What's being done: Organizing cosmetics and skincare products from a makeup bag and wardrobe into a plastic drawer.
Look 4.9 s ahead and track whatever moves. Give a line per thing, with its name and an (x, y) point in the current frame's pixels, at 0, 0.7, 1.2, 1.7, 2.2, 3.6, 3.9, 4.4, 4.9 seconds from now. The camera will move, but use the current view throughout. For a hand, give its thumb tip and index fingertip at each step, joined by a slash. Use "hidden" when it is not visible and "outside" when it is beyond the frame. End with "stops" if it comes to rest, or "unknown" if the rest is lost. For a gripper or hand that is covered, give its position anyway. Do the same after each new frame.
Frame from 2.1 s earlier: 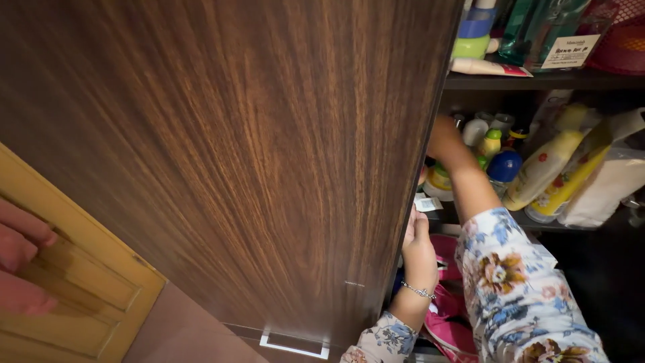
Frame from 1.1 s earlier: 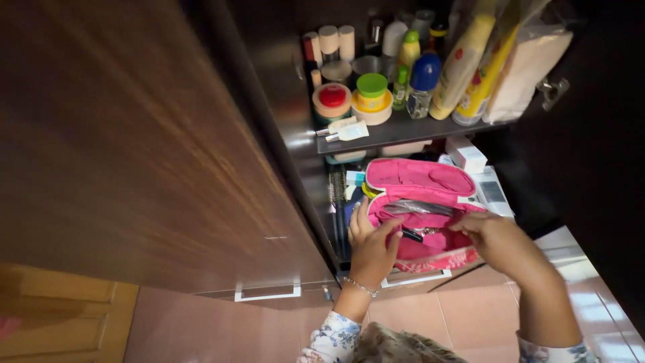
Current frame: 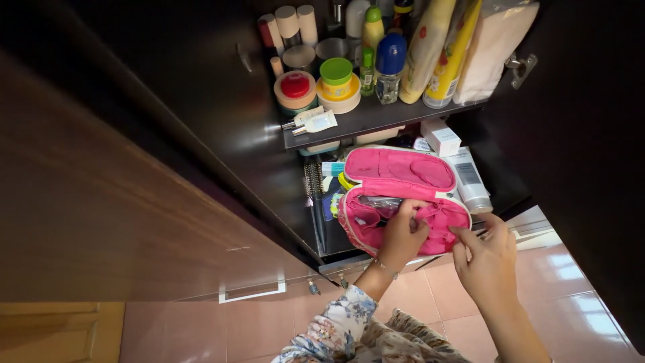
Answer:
pink floral makeup bag: (403, 204) (400, 202) (394, 206) (399, 203) (403, 204) (409, 212) (396, 218) (399, 199) (402, 196)
clear plastic packet: (381, 203) (378, 204) (385, 197) (384, 188) (383, 203) (391, 216) stops
left hand: (428, 225)/(425, 207) (385, 236)/(381, 221) (391, 236)/(384, 236) (387, 231)/(384, 230) (376, 229)/(379, 208) (345, 235)/(348, 209) (354, 221)/(344, 203) (352, 193)/(352, 182) (353, 185)/(355, 180)
right hand: (458, 241)/(455, 228) (393, 214)/(393, 190) (401, 180)/(402, 173) (399, 192)/(404, 179) (406, 213)/(390, 189) (389, 230)/(388, 227) (424, 210)/(419, 195) (444, 163)/(448, 163) (441, 177)/(452, 151)

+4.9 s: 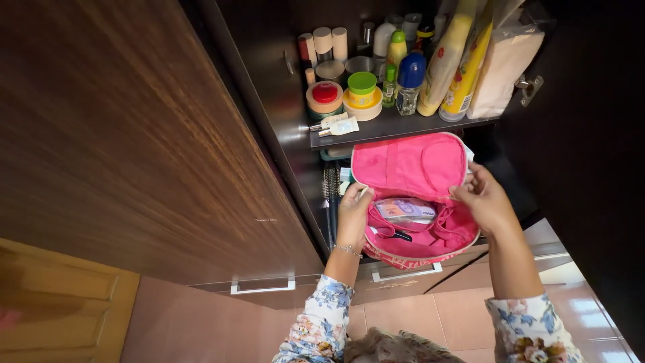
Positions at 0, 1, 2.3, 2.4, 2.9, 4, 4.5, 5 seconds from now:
pink floral makeup bag: (415, 202) (415, 239) (425, 326) (408, 305) (391, 360) (338, 354) (317, 337) (325, 331)
small brown cabinet door with silver handle: (407, 280) (407, 280) (407, 280) (407, 280) (407, 280) (407, 280) (402, 274) (430, 284)
left hand: (369, 188)/(371, 183) (452, 227)/(445, 203) (413, 273)/(415, 263) (379, 260)/(379, 248) (406, 337)/(410, 310) (320, 345)/(318, 326) (309, 332)/(319, 325) (314, 331)/(322, 326)
right hand: (454, 187)/(466, 164) (474, 225)/(463, 201) (443, 258)/(440, 253) (457, 272)/(452, 268) (429, 314)/(426, 308) (356, 344)/(357, 323) (373, 280)/(383, 263) (411, 312)/(408, 297)

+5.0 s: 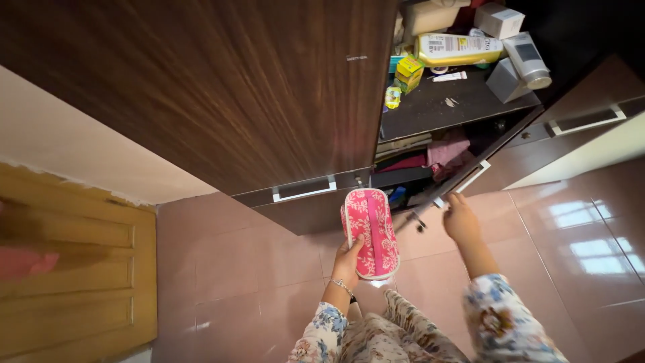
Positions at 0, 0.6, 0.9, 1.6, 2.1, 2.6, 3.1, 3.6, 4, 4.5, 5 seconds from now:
pink floral makeup bag: (371, 234) (412, 224) (426, 223) (421, 224) (408, 179) (401, 182) (393, 194) (393, 194) (393, 194) hidden hidden
small brown cabinet door with silver handle: (466, 182) (500, 171) (523, 174) (523, 174) (523, 174) (523, 174) (523, 174) (545, 197) (494, 192) (474, 174) (464, 166)
white cream tube with silver cap: (527, 61) (527, 61) (527, 61) (527, 61) (527, 61) (527, 61) (527, 61) (527, 61) (527, 61) (527, 61) (543, 66)
left hand: (360, 235)/(365, 232) (401, 224)/(403, 221) (412, 222)/(415, 219) (414, 233)/(406, 227) (397, 182)/(389, 174) (396, 179)/(383, 177) (435, 210)/(427, 201) (547, 243)/(550, 225) (493, 248)/(495, 234) (426, 188)/(420, 169) (505, 127)/(492, 100)
right hand: (448, 210)/(444, 197) (537, 208)/(553, 191) (471, 212)/(472, 212) (449, 224)/(437, 225) (416, 169)/(416, 159) (408, 175)/(405, 174) (472, 206)/(470, 204) (639, 232)/outside (512, 247)/(501, 228) (442, 185)/(433, 170) (527, 93)/(560, 70)

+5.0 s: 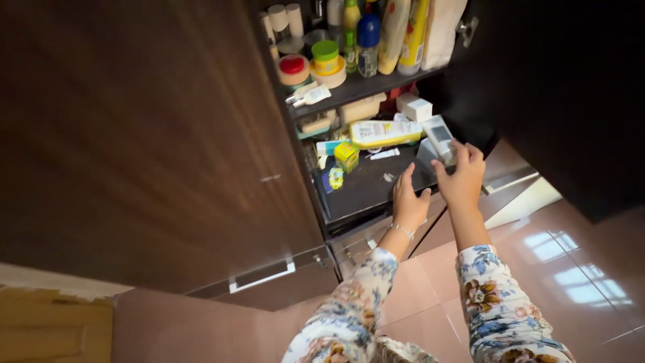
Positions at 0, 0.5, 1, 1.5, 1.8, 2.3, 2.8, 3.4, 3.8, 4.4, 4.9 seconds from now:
tall dark wardrobe door: (564, 91) (564, 91) (564, 91) (564, 91) (564, 91) (564, 91) (564, 91) (582, 88) (510, 105) (386, 83) (341, 79)
silver cube box: (427, 156) (434, 148) (409, 178) (391, 182) (387, 176) (387, 163) (417, 218) (410, 240) (328, 268) (277, 306) (358, 335)
white cream tube with silver cap: (440, 138) (450, 132) (431, 162) (381, 157) (375, 153) (379, 141) (420, 185) (414, 201) (334, 226) (286, 259) (372, 287)
slim white carton: (414, 107) (414, 107) (414, 107) (414, 107) (416, 101) (427, 116) (457, 203) (499, 235) (407, 256) (330, 251) (414, 314)
left hand: (428, 189)/(412, 165) (450, 159)/(423, 142) (391, 179)/(400, 174) (374, 183)/(384, 176) (373, 178)/(381, 170) (365, 166)/(383, 159) (397, 210)/(425, 203) (392, 222)/(423, 214) (322, 246)/(353, 235) (281, 278)/(314, 261) (349, 303)/(378, 295)
right hand: (435, 160)/(457, 140) (451, 154)/(462, 143) (441, 190)/(450, 178) (432, 174)/(430, 162) (418, 115)/(428, 99) (433, 137)/(442, 128) (464, 207)/(484, 187) (527, 223)/(563, 211) (428, 241)/(461, 226) (339, 232)/(356, 207) (409, 308)/(446, 296)

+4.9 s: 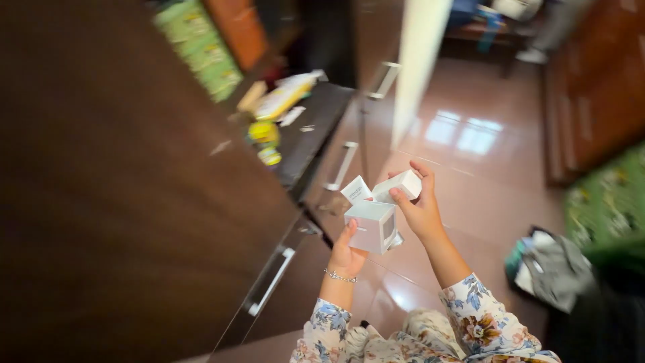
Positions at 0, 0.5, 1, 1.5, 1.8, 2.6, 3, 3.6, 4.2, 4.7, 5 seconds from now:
silver cube box: (371, 226) (509, 218) (563, 201) (606, 174) (613, 156) (553, 172) (558, 172) (553, 167) (559, 175) (583, 193) (598, 191)
white cream tube with silver cap: (358, 193) (578, 161) outside outside outside (586, 127) (587, 125) (575, 120) (578, 124) (595, 143) (606, 146)
slim white carton: (397, 188) (572, 238) (623, 243) (627, 228) (632, 206) (545, 206) hidden hidden (558, 211) (583, 222) hidden
green plastic drawer: (590, 222) (590, 222) (590, 222) (590, 222) (590, 222) (574, 202) (577, 199) (573, 169) (606, 129) stops
left hand: (351, 221)/(367, 204) (483, 207)/(503, 209) (534, 197)/(542, 202) (575, 180)/(580, 188) (585, 159)/(585, 170) (542, 177)/(537, 183) (550, 180)/(547, 186) (546, 174)/(541, 179) (551, 187)/(547, 188) (583, 210)/(574, 206) (591, 203)/(587, 200)
right hand: (393, 191)/(409, 164) (550, 237)/(580, 232) (602, 241)/(627, 241) (609, 224)/(629, 227) (615, 203)/(634, 208) (536, 205)/(547, 210) (524, 212)/(540, 210) (518, 194)/(535, 202) (549, 215)/(568, 215) (583, 221)/(593, 227) (579, 213)/(599, 222)

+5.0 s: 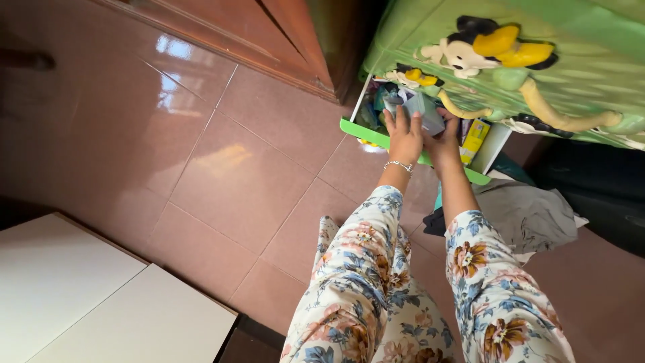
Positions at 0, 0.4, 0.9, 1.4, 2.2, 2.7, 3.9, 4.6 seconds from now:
silver cube box: (423, 113) (410, 98) (398, 89) (387, 86) (387, 86) (387, 86) hidden hidden
white cream tube with silver cap: (395, 103) (405, 125) (413, 111) (413, 111) (413, 111) hidden hidden hidden
green plastic drawer: (421, 139) (421, 139) (421, 139) (421, 139) (420, 124) (414, 118) (467, 109) (484, 100)
left hand: (417, 113)/(398, 104) (410, 138)/(393, 123) (408, 136)/(404, 124) (405, 131)/(400, 101) (403, 133)/(393, 116) (409, 123)/(401, 111) (434, 109)/(406, 81) (443, 109)/(422, 72)
right hand: (420, 129)/(438, 110) (404, 112)/(425, 88) (416, 101)/(409, 82) (434, 113)/(428, 105) (447, 150)/(445, 137) (453, 143)/(447, 136) (465, 115)/(469, 111) (465, 120)/(479, 106)

